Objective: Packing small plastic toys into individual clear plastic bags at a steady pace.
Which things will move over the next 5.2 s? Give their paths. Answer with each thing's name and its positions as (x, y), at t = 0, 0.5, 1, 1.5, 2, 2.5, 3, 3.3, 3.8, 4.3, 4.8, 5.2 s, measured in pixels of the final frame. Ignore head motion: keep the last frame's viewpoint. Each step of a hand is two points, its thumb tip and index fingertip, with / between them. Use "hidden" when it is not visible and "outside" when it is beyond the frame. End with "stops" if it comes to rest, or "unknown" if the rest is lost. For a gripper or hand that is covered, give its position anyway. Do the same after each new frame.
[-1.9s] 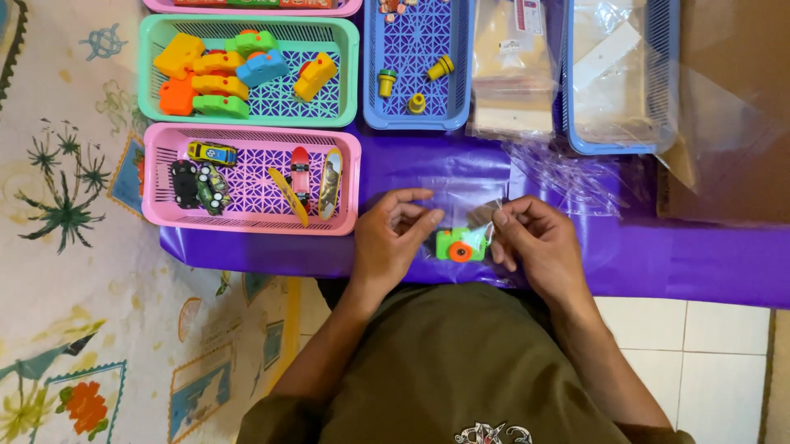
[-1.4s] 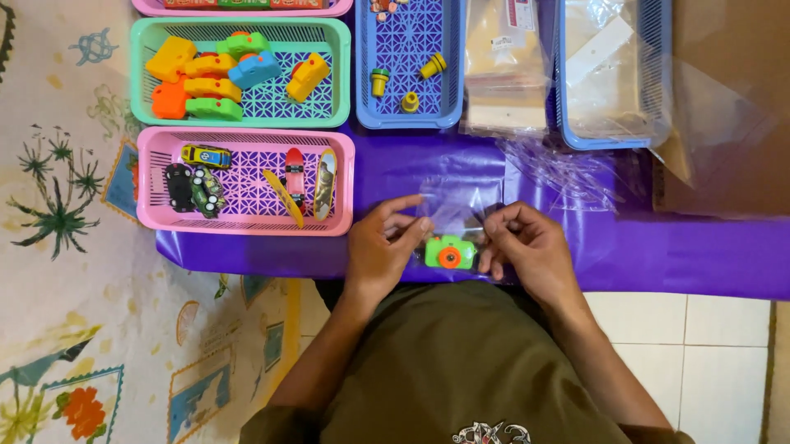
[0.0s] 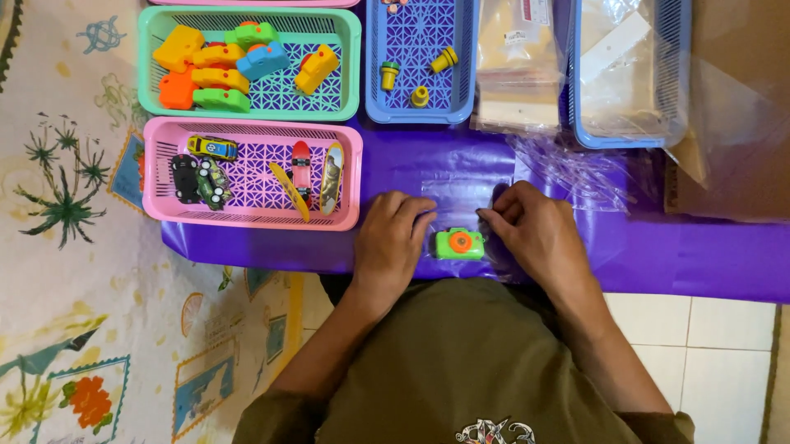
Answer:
left hand: (434, 216)/(429, 210) (431, 220)/(443, 219) (443, 207)/(438, 173) (438, 213)/(434, 185) (440, 214)/(438, 189) (435, 206)/(437, 192) (428, 207)/(437, 204) (423, 213)/(435, 209) (429, 213)/(433, 210) (426, 216)/(434, 211) (421, 220)/(431, 213) (415, 228)/(427, 216)
right hand: (486, 219)/(498, 211) (483, 208)/(479, 172) (480, 211)/(475, 171) (478, 211)/(478, 184) (476, 206)/(475, 186) (474, 206)/(475, 192) (479, 205)/(476, 199) (483, 206)/(475, 205) (479, 213)/(477, 216) (482, 215)/(476, 213) (483, 221)/(477, 215) (485, 231)/(478, 214)

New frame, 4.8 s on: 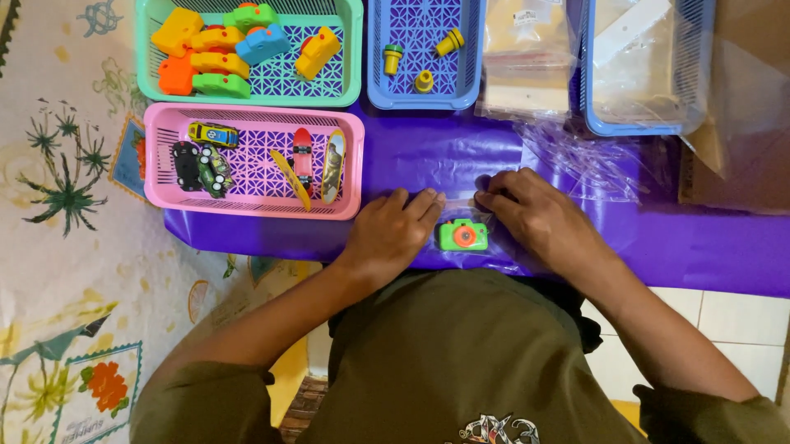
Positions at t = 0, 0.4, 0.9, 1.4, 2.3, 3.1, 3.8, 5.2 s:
green toy camera with orange lens: (463, 236) (463, 236) (463, 236) (463, 236) (463, 236) (463, 236) (465, 228) (492, 204)
small clear plastic bag: (463, 229) (463, 228) (462, 228) (462, 228) (462, 227) (464, 230) (470, 220) (492, 198)
left hand: (426, 210)/(436, 202) (420, 218)/(432, 206) (412, 224)/(431, 204) (402, 226)/(435, 202) (401, 225)/(429, 203) (461, 204)/(456, 179) (460, 205)/(459, 160) (481, 220)/(468, 191)
right hand: (490, 211)/(483, 205) (491, 222)/(484, 204) (509, 221)/(494, 204) (524, 204)/(488, 199) (522, 211)/(489, 203) (484, 203)/(487, 195) (502, 206)/(507, 175) (495, 229)/(508, 201)

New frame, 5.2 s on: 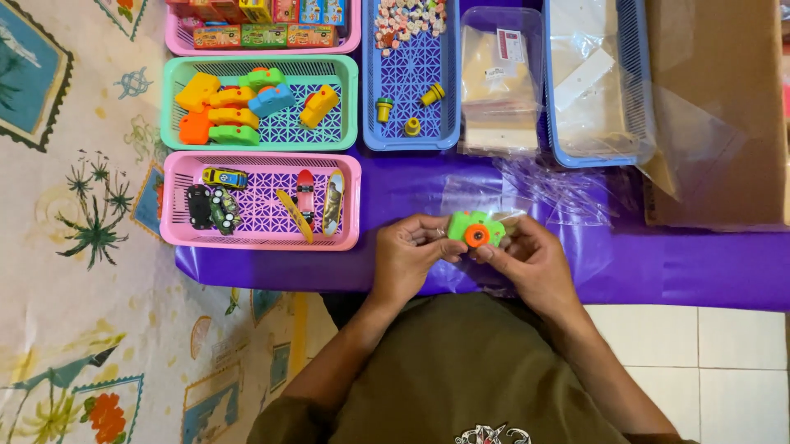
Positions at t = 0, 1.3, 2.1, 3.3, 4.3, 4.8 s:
green toy camera with orange lens: (475, 231) (471, 219) (452, 240) (478, 247) (496, 251) (668, 212)
small clear plastic bag: (475, 226) (471, 218) (456, 237) (478, 242) (497, 243) (664, 206)
left hand: (466, 246)/(454, 221) (456, 233)/(439, 196) (442, 220)/(446, 217) (452, 215)/(464, 215) (478, 213)/(487, 223) (463, 205)/(479, 211)
right hand: (479, 253)/(490, 228) (488, 239)/(499, 215) (471, 259)/(475, 227) (508, 216)/(511, 231) (507, 229)/(511, 235) (712, 186)/(716, 194)

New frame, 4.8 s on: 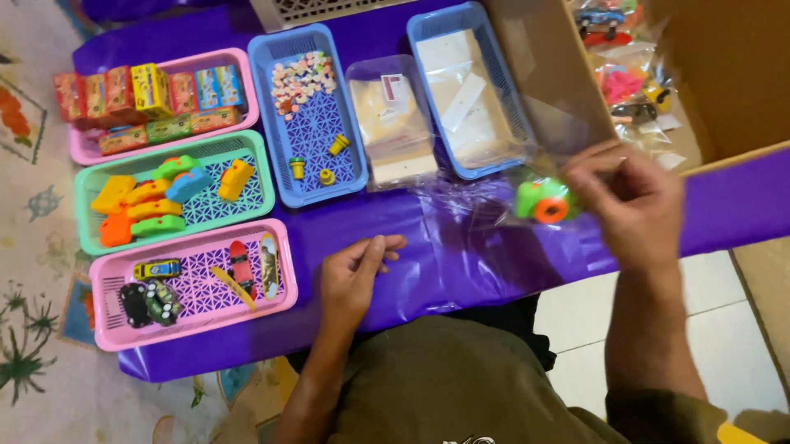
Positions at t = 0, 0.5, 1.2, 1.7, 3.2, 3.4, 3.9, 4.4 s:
green toy camera with orange lens: (544, 201) (697, 86) (634, 114) hidden hidden hidden hidden (639, 121)
small clear plastic bag: (541, 196) (695, 81) (640, 106) hidden hidden hidden hidden (643, 120)
clear plastic bag with white header: (512, 133) (512, 133) (512, 133) hidden (406, 233) (384, 234) (380, 231) (373, 236)
left hand: (381, 238)/(400, 239) (390, 243)/(409, 243) (399, 242)/(415, 244) (389, 245)/(399, 241) (358, 238)/(363, 230) (348, 242)/(346, 226) (341, 237)/(347, 220) (341, 241)/(334, 235)
right hand: (569, 171)/(574, 177) (744, 48)/(760, 56) (650, 85)/(665, 95) (638, 38)/(656, 9) (429, 251)/(416, 231) (437, 258)/(431, 244) (438, 258)/(437, 242) (449, 234)/(445, 229)

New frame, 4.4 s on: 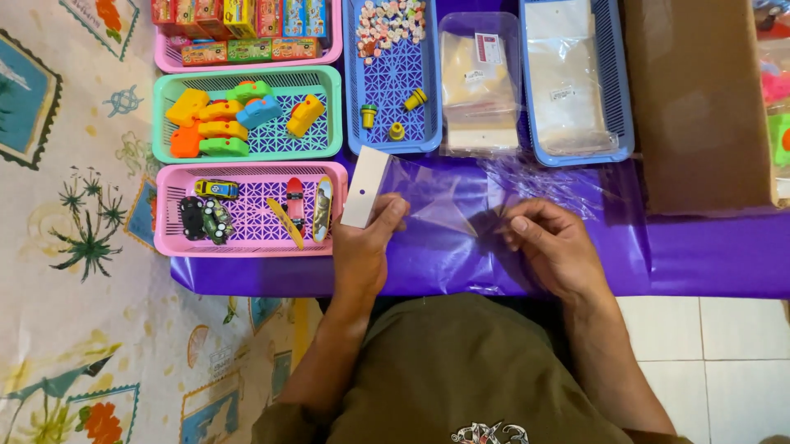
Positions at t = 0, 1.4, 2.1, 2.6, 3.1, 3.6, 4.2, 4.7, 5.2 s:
clear plastic bag with white header: (428, 205) (419, 239) (431, 233) stops
left hand: (404, 202)/(396, 194) (369, 227)/(393, 233) (386, 242)/(408, 212) (438, 252)/(449, 224) (438, 253)/(451, 225) (438, 252)/(450, 222) (439, 254)/(450, 221) (442, 259)/(453, 220) (430, 242)/(432, 213)
right hand: (514, 219)/(511, 213) (503, 248)/(483, 251) (544, 230)/(518, 239) (593, 227)/(558, 206) (606, 219)/(583, 201) (611, 207)/(599, 182) (612, 204)/(595, 175) (649, 203)/(638, 211) (501, 235)/(489, 223)

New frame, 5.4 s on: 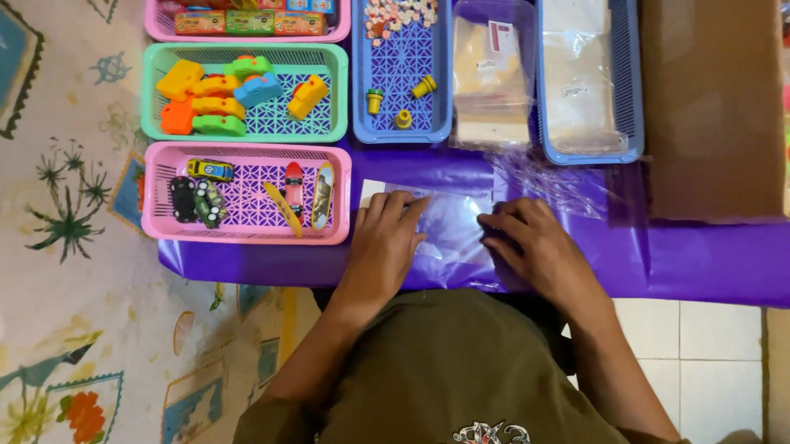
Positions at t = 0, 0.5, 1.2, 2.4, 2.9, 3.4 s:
small yellow printed box: (242, 4) (242, 4) (242, 4) (445, 185) (477, 207) (478, 212)
left hand: (424, 235)/(427, 201) (417, 247)/(422, 212) (312, 188)/(302, 146) (430, 204)/(429, 165) (464, 226)/(461, 179) (467, 235)/(467, 186)
right hand: (487, 241)/(483, 221) (463, 222)/(467, 214) outside (437, 226)/(451, 152) (503, 221)/(502, 187) (496, 223)/(509, 189)

